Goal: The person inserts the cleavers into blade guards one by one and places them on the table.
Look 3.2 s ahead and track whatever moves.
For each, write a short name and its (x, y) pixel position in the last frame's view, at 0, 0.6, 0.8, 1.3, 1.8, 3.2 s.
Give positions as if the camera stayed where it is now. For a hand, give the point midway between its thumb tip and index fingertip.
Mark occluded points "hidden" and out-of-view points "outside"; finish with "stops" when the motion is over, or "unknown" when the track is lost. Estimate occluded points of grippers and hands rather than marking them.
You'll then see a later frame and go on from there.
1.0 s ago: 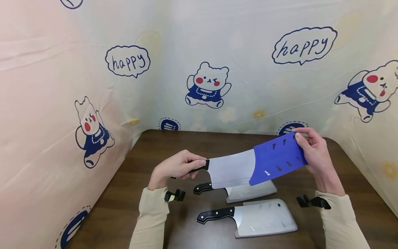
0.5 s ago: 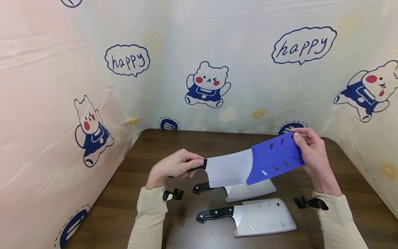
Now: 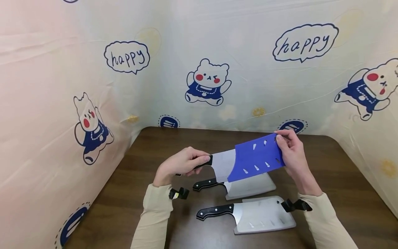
blue blade guard: (258, 157) (246, 162) (247, 162) (246, 162) (243, 158) hidden
right hand: (270, 134) (259, 138) (259, 139) (258, 146) (256, 151) unknown

